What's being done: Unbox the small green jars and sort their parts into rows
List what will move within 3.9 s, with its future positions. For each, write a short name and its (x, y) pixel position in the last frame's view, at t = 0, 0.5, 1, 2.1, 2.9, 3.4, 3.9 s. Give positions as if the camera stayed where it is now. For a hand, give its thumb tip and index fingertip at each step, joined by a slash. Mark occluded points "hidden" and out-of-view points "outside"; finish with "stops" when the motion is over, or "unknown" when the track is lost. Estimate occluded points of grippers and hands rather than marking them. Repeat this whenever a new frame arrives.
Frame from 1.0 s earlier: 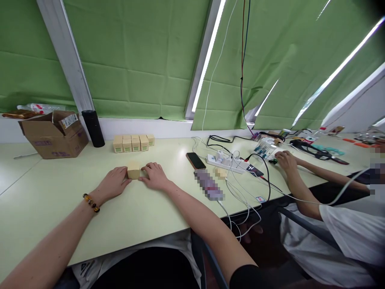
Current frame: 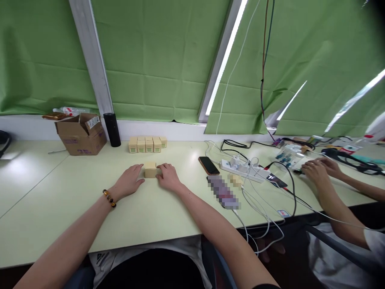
left hand: (143, 179)/(144, 166) (142, 178)/(140, 167) (150, 178)/(144, 171) (149, 179)/(150, 176) (149, 178)/(150, 176) (149, 178)/(148, 170) (147, 177)/(151, 170)
right hand: (158, 175)/(157, 168) (159, 179)/(154, 181) (160, 173)/(156, 169) (154, 180)/(152, 163) (157, 179)/(154, 162) (159, 171)/(157, 160) (167, 167)/(159, 163)

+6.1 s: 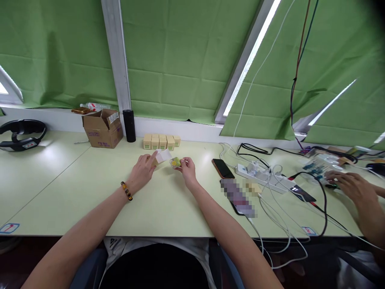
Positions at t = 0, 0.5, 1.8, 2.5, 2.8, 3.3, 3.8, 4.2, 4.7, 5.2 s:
green jar shell: (176, 162) (172, 169) hidden hidden hidden hidden hidden hidden hidden hidden
left hand: (154, 166)/(157, 152) (151, 156)/(150, 155) (158, 164)/(155, 152) (158, 168)/(155, 154) (159, 172)/(156, 153) (159, 165)/(161, 156) (163, 170)/(159, 158) (157, 164)/(157, 161) (158, 164)/(155, 167) (152, 162)/(153, 161)
right hand: (181, 157)/(182, 161) (177, 164)/(175, 164) (162, 158)/(163, 157) (163, 160)/(165, 157) (168, 157)/(166, 157) (167, 157)/(164, 160) (166, 158)/(164, 159) (163, 161)/(163, 158) (163, 163)/(165, 161) (166, 164)/(170, 155)

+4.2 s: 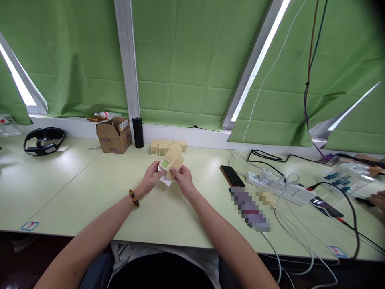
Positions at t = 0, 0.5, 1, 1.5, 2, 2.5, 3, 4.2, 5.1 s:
small yellow carton: (171, 163) (173, 168) (168, 167) (169, 168) (146, 162) (146, 164) (145, 158) stops
green jar shell: hidden hidden hidden hidden (181, 174) (181, 174) (181, 174) (169, 181) (158, 168)
clear plastic jar cover: hidden hidden hidden hidden (181, 179) (181, 179) hidden (169, 186) (169, 183)
left hand: (165, 169)/(165, 167) (166, 169)/(162, 173) (159, 167)/(161, 167) (155, 167)/(158, 171) (141, 158)/(136, 155) (141, 162)/(138, 158) (156, 169)/(160, 165) (170, 177)/(171, 178) (157, 163)/(156, 166)

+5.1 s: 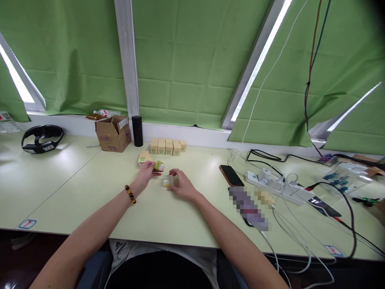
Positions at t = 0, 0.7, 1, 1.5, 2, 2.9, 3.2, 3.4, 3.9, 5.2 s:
clear plastic jar cover: (168, 182) (168, 182) (168, 177) (173, 168) (179, 173) (185, 163) (198, 163) (198, 166) stops
right hand: (169, 188)/(170, 173) (169, 187)/(168, 173) (170, 180)/(169, 181) (178, 169)/(175, 174) (177, 181)/(175, 174) (184, 166)/(183, 166) (199, 168)/(198, 167) (201, 170)/(200, 170) (200, 172)/(200, 171) (161, 175)/(168, 165)

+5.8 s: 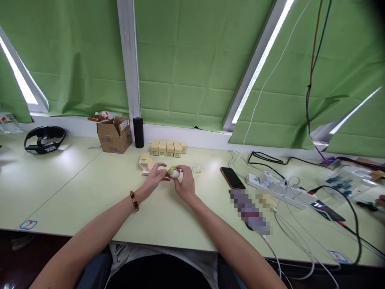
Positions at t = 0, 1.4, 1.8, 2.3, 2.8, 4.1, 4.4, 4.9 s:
green jar shell: (172, 172) (174, 172) (174, 173) (175, 174) hidden (173, 174) (173, 170) (200, 158)
white inner jar cup: (176, 174) (171, 174) (170, 173) (172, 174) (171, 174) (169, 172) (163, 166) (172, 167)
left hand: (168, 170)/(166, 166) (168, 169)/(168, 172) (171, 176)/(172, 169) (171, 178)/(176, 169) (171, 177)/(175, 171) (166, 175)/(172, 169) (163, 168)/(164, 163) (176, 166)/(177, 162)
right hand: (175, 175)/(175, 167) (172, 177)/(174, 168) (171, 178)/(173, 167) (174, 173)/(172, 169) (174, 174)/(171, 170) (171, 179)/(170, 168) (173, 175)/(175, 166) (199, 161)/(203, 155)

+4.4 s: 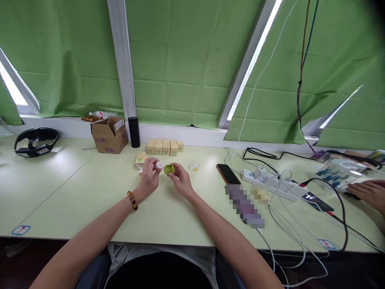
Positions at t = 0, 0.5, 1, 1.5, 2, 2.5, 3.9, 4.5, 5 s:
green jar shell: (169, 169) (196, 156) (194, 158) (190, 160) (172, 168) (170, 171) stops
white inner jar cup: (159, 165) (168, 166) (176, 166) (183, 166) (183, 166) (183, 166) (183, 166) (183, 166) hidden
left hand: (159, 167)/(160, 162) (173, 165)/(173, 161) (184, 167)/(185, 166) (182, 165)/(180, 157) (169, 174)/(169, 164) (164, 173)/(165, 166) (167, 171)/(167, 172) (167, 172)/(166, 163) (168, 176)/(169, 165)
right hand: (170, 173)/(171, 165) (195, 159)/(199, 153) (194, 160)/(197, 155) (190, 161)/(193, 156) (172, 173)/(176, 164) (168, 177)/(171, 167) (167, 178)/(170, 168) (168, 175)/(168, 165) (170, 176)/(172, 167)

